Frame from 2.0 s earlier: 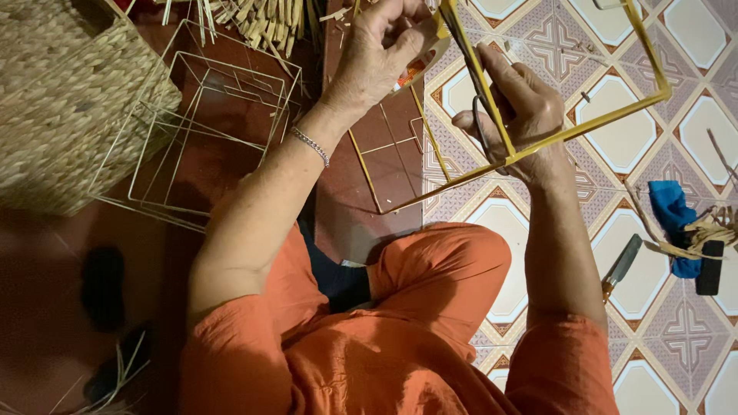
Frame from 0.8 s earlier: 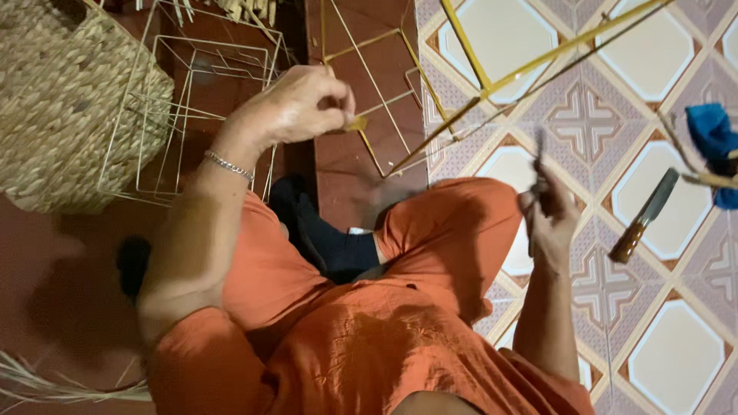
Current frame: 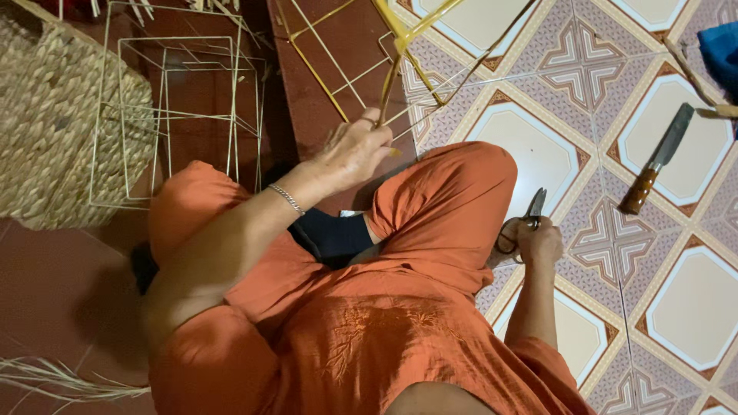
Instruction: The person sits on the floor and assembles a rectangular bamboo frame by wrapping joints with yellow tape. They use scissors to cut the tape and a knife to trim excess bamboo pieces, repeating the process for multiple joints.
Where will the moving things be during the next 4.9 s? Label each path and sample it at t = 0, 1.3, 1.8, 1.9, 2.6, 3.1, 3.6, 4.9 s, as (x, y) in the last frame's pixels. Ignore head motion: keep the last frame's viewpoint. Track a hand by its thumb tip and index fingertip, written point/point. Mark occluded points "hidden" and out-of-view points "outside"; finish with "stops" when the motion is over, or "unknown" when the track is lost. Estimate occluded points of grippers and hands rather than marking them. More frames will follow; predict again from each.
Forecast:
roll of yellow tape: (367, 156) (251, 43) (230, 86) (248, 105) (388, 134) (401, 139) (445, 109) (399, 102)
black scissors: (526, 224) (552, 225) stops
yellow-taped rectangular frame: (404, 40) (395, 24) (395, 35) (395, 38) (421, 31) (421, 31) (421, 31) (418, 41)
left hand: (390, 152)/(381, 148) outside (200, 14)/(207, 20) (234, 42)/(241, 46) (406, 133)/(400, 126) (407, 167)/(428, 106) (436, 141)/(445, 113) (394, 88)/(404, 74)
right hand: (525, 221)/(540, 218) (475, 89)/(452, 102) (498, 28)/(468, 48) (505, 32)/(473, 43) (430, 130)/(436, 121) (454, 117)/(456, 119) (514, 67)/(514, 78) (512, 54)/(532, 52)

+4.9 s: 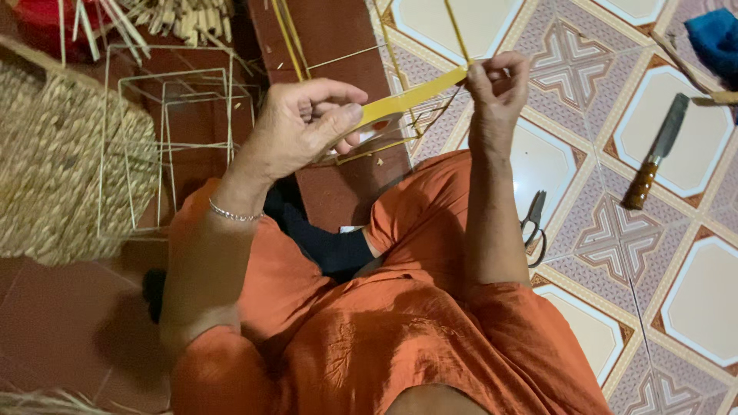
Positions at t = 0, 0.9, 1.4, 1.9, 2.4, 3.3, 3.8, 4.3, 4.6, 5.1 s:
roll of yellow tape: (363, 124) hidden hidden hidden hidden hidden hidden (342, 139) (327, 144) (324, 142)
black scissors: (534, 227) (534, 227) (534, 227) (534, 227) (534, 227) (534, 227) (525, 218) (531, 220) (530, 220) (484, 171)
yellow-taped rectangular frame: (375, 67) (368, 71) (361, 73) (363, 71) (362, 70) (385, 56) (392, 75) (384, 71) stops
left hand: (356, 112)/(365, 98) (313, 121)/(287, 122) (318, 121)/(311, 122) (321, 113)/(309, 118) (332, 119)/(317, 113) (374, 98)/(362, 99) (378, 92)/(362, 99) (353, 100)/(338, 65) (358, 105)/(351, 104) (355, 104)/(350, 104)
right hand: (474, 66)/(494, 62) (470, 65)/(478, 64) (459, 69)/(448, 67) (447, 66)/(460, 67) (379, 86)/(383, 81) (468, 60)/(489, 24) (512, 217)/(529, 212) (520, 232)/(541, 226) (524, 226)/(545, 225) (513, 177)/(487, 158)

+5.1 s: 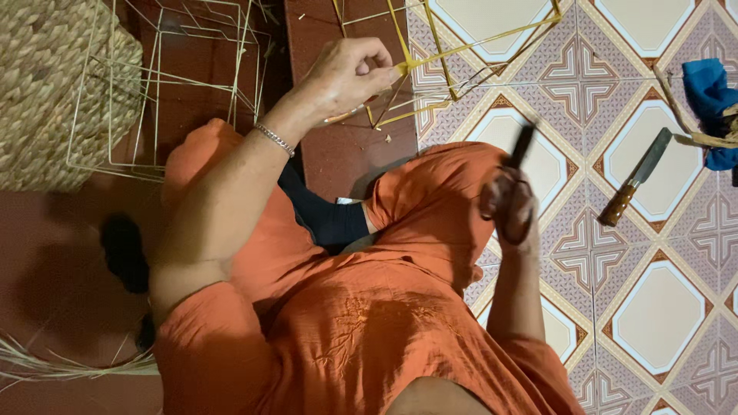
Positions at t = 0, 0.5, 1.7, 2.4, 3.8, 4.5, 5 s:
roll of yellow tape: (349, 106) (368, 93) (377, 97) (368, 106) (385, 133) (237, 7) (256, 43)
black scissors: (512, 173) (421, 136) (414, 111) (451, 150) (530, 260) stops
yellow-taped rectangular frame: (438, 44) (438, 44) (438, 44) (438, 44) (442, 55) (487, 25) outside
left hand: (395, 72)/(386, 71) (392, 69)/(387, 67) (394, 76)/(388, 76) (382, 99)/(376, 101) (415, 93)/(408, 98) outside outside
right hand: (531, 184)/(504, 161) (453, 151)/(409, 124) (429, 130)/(410, 106) (465, 182)/(452, 137) (468, 138)/(486, 120) (600, 83)/(570, 98) outside

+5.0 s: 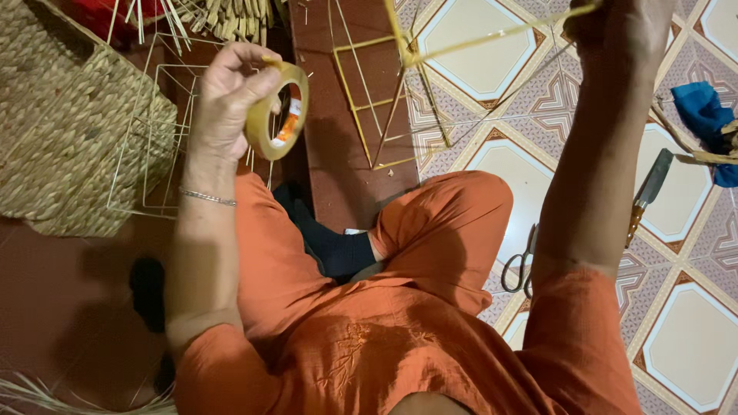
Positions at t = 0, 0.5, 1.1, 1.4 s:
roll of yellow tape: (277, 111) (304, 114) (328, 128) (327, 125)
yellow-taped rectangular frame: (455, 58) (432, 35) stops
left hand: (275, 72)/(270, 58) (314, 98)/(304, 74) (339, 125)/(339, 98) (341, 129)/(334, 92)

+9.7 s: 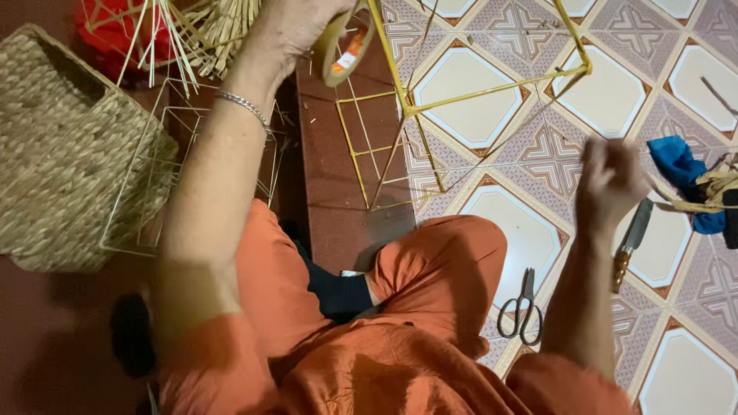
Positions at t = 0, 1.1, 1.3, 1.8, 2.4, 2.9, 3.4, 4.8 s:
roll of yellow tape: hidden (355, 54) (356, 55) (352, 52) (355, 44) (357, 42) (362, 47) (313, 153)
black scissors: (524, 305) (530, 302) (535, 305) (446, 125) (376, 63) (361, 57) (358, 54) (523, 289)
right hand: (591, 148)/(592, 157) (519, 317)/(546, 314) (534, 295)/(557, 296) (450, 150)/(470, 112) (394, 90)/(413, 30) (388, 70)/(392, 20) (380, 69)/(392, 17) (517, 290)/(533, 288)

